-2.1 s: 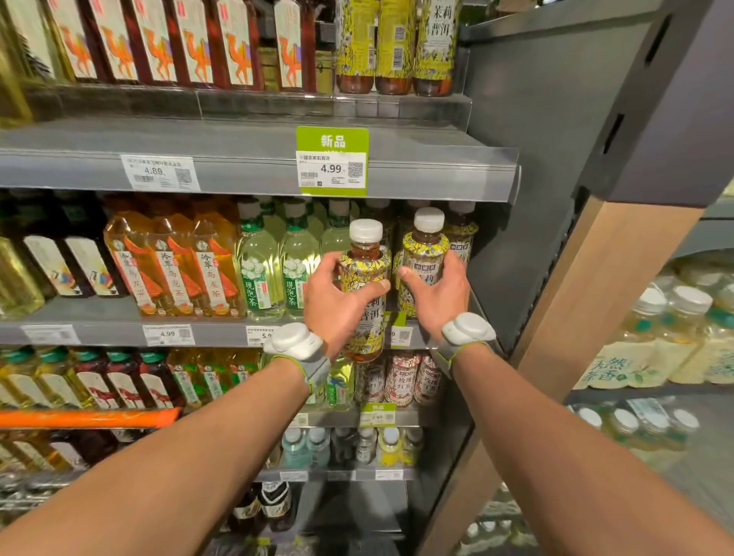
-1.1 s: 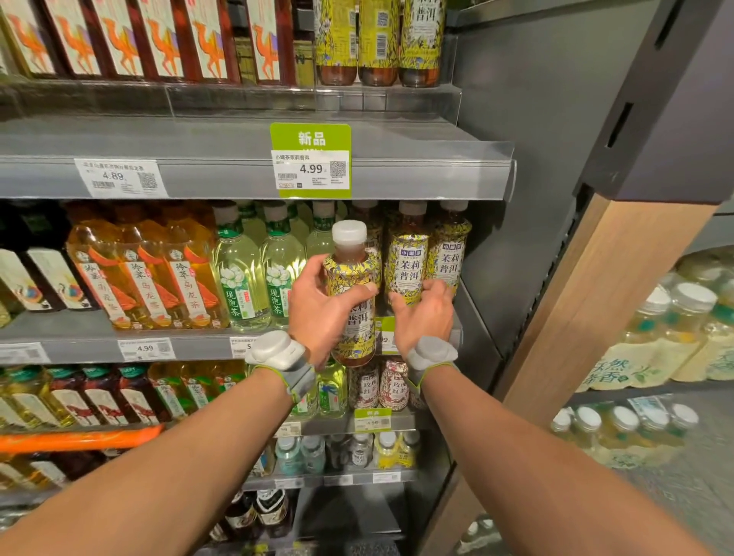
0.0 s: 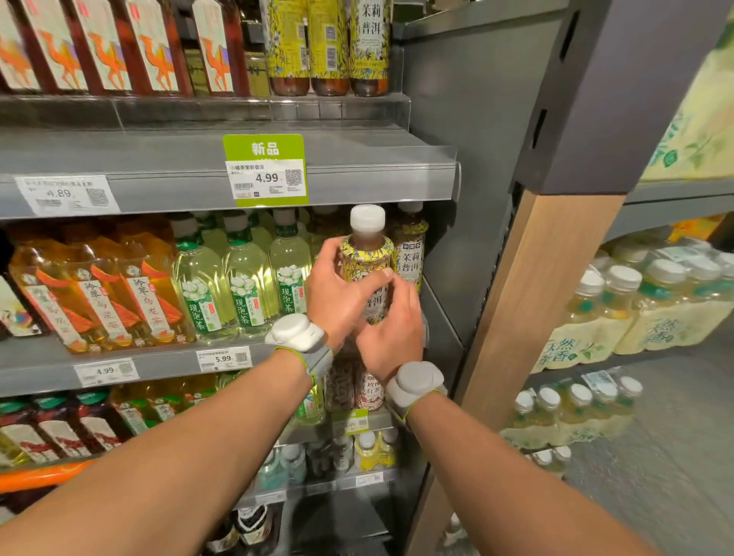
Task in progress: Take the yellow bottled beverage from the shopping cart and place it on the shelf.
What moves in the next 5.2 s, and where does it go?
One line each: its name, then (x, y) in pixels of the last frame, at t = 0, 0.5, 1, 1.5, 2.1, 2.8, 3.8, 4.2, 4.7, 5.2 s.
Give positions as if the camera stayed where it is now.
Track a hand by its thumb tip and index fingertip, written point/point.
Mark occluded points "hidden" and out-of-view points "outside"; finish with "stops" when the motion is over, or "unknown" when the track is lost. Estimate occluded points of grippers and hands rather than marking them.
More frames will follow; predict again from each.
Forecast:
yellow-label tea bottle: (367, 271) (412, 264) (411, 257) (409, 258) (409, 253) (417, 248) hidden hidden hidden hidden
left hand: (389, 272)/(363, 249) (357, 252)/(348, 227) (371, 227)/(374, 253) (365, 238)/(362, 256) (366, 236)/(364, 260) (360, 246)/(355, 246) outside unknown
right hand: (349, 310)/(384, 275) (395, 287)/(433, 261) (393, 280)/(430, 267) (399, 289)/(423, 279) (403, 276)/(421, 273) (384, 284)/(381, 288) outside unknown

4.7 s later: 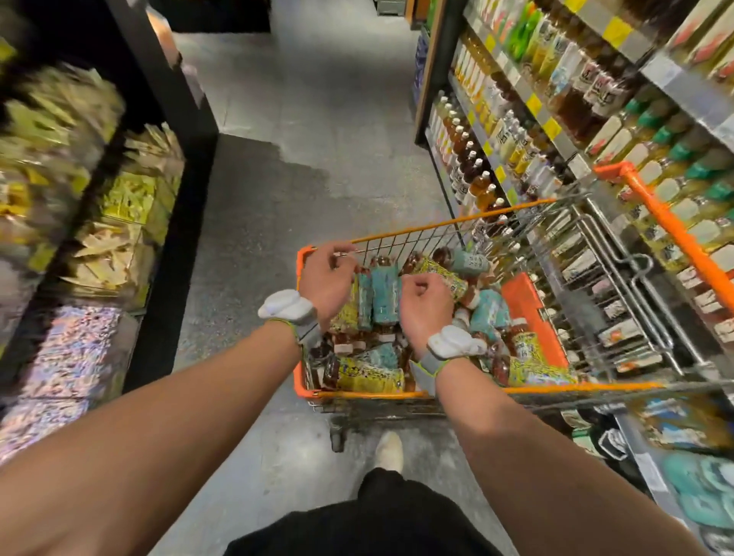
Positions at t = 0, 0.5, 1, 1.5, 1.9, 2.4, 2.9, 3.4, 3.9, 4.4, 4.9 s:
yellow-label tea bottle: (346, 310) (346, 310) (346, 310) (344, 300) (368, 277) (397, 262) (380, 248) (371, 248) (367, 254) (355, 252) (359, 242)
yellow-label tea bottle: (367, 376) (367, 376) (367, 376) (367, 376) (367, 376) (367, 376) (367, 376) (367, 376) (366, 374) (376, 328) (389, 288)
left hand: (349, 252)/(357, 247) (336, 246)/(336, 245) (318, 240)/(323, 239) (314, 244)/(321, 241) (351, 259)/(364, 252) (410, 270)/(407, 244) (381, 203)/(390, 232) (388, 210)/(384, 238) (377, 206)/(377, 238) (365, 206)/(362, 238) (373, 199)/(372, 233)
right hand: (411, 272)/(408, 281) (368, 273)/(370, 278) (331, 310)/(360, 311) (326, 310)/(348, 322) (354, 286)/(372, 279) (399, 233)/(407, 219) (403, 206)/(380, 228) (396, 227)/(387, 257) (355, 377)/(358, 360) (356, 320)/(369, 303) (389, 261)/(384, 271)

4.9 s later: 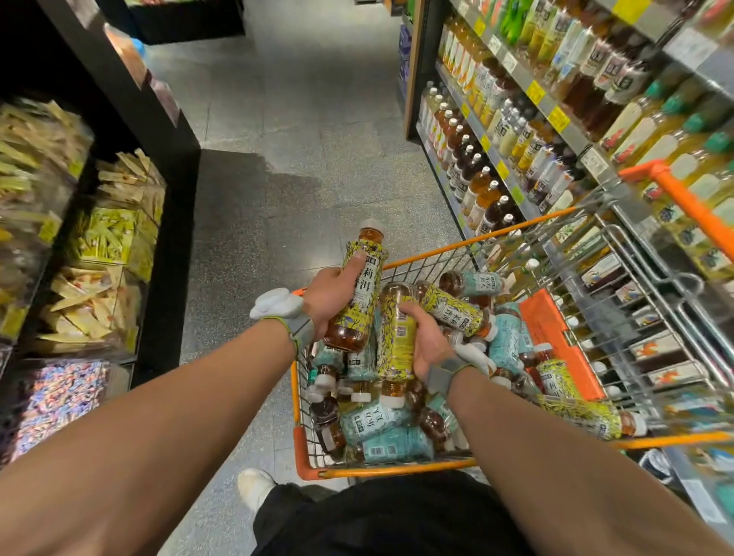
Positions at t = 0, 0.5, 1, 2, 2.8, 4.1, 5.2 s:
yellow-label tea bottle: (357, 287) (356, 287) (353, 290) (366, 276) (416, 251) hidden hidden
yellow-label tea bottle: (396, 342) (424, 286) (374, 352) (404, 284) (463, 274) hidden hidden
left hand: (368, 249)/(371, 285) (367, 246)/(363, 285) (362, 248)/(359, 290) (369, 232)/(371, 259) (442, 257)/(428, 229) unknown
right hand: (393, 308)/(389, 320) (394, 279)/(431, 275) (359, 374)/(388, 335) (401, 279)/(395, 285) (442, 263)/(488, 275) unknown

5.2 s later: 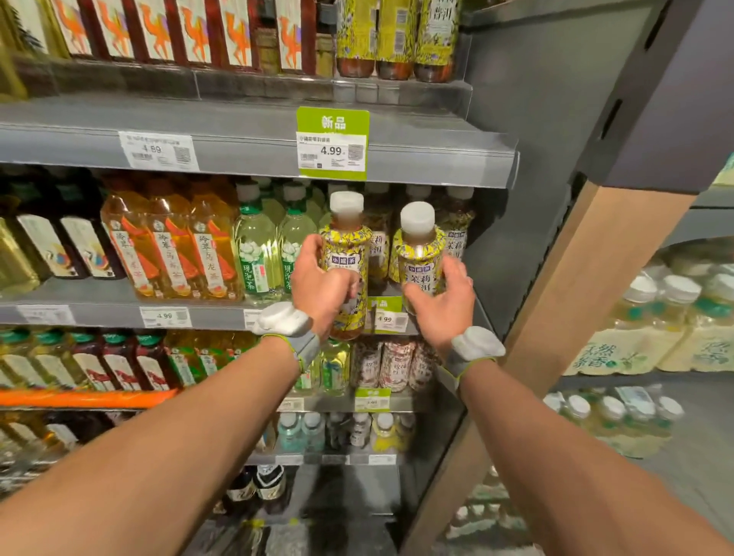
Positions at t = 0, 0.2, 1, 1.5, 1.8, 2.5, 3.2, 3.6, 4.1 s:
yellow-label tea bottle: (345, 266) (339, 269) (303, 266) (315, 269) (344, 271) (412, 259) (415, 247) stops
yellow-label tea bottle: (417, 259) (413, 253) (373, 246) (372, 248) (379, 241) stops
left hand: (353, 290)/(339, 248) (348, 293)/(336, 256) (313, 287)/(298, 249) (325, 292)/(313, 264) (358, 295)/(341, 267) (401, 283)/(397, 251) (331, 207)/(310, 202) (338, 214)/(329, 227) (347, 211)/(327, 224)
right hand: (407, 282)/(431, 253) (403, 277)/(425, 250) (360, 264)/(390, 248) (359, 268)/(389, 258) (377, 284)/(383, 267) (386, 287)/(415, 269) (398, 267)/(433, 239) (397, 266)/(431, 245) (402, 266)/(430, 250)

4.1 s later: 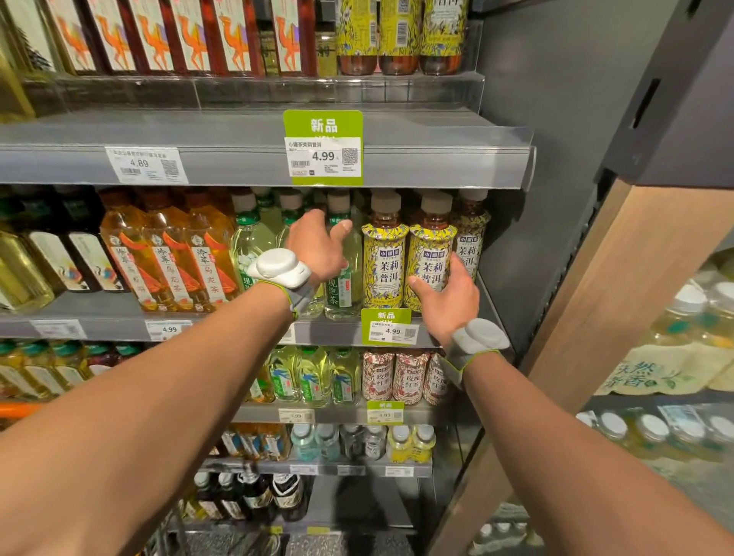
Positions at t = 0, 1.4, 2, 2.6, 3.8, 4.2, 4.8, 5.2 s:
left hand: (349, 218)/(328, 233) (348, 229)/(324, 222) (294, 291)/(292, 284) (11, 542)/(23, 522) outside outside outside outside
right hand: (411, 276)/(442, 256) (412, 297)/(444, 275) (381, 327)/(392, 320) (129, 541)/(149, 530) outside outside outside outside

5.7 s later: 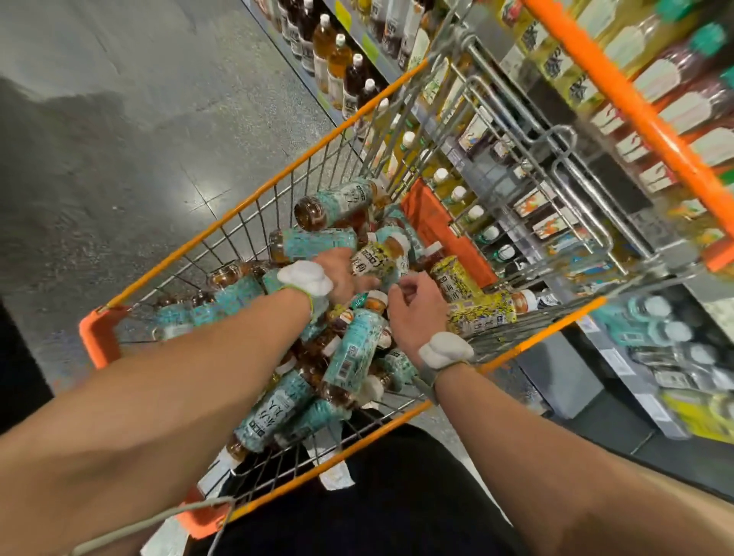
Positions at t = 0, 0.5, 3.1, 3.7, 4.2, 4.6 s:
yellow-label tea bottle: (373, 260) (401, 261) (348, 244) (315, 257) (291, 296) (412, 404)
yellow-label tea bottle: (483, 312) (483, 312) (387, 295) (373, 272) (368, 301) (479, 415)
left hand: (380, 279)/(349, 246) (427, 236)/(418, 253) (359, 208)/(356, 224) (341, 215)/(344, 227) (269, 212)/(312, 216) (431, 423)/(429, 373)
right hand: (393, 284)/(398, 285) (430, 257)/(415, 279) (390, 334)/(403, 316) (363, 313)/(362, 309) (340, 310)/(343, 296) (451, 448)/(453, 408)

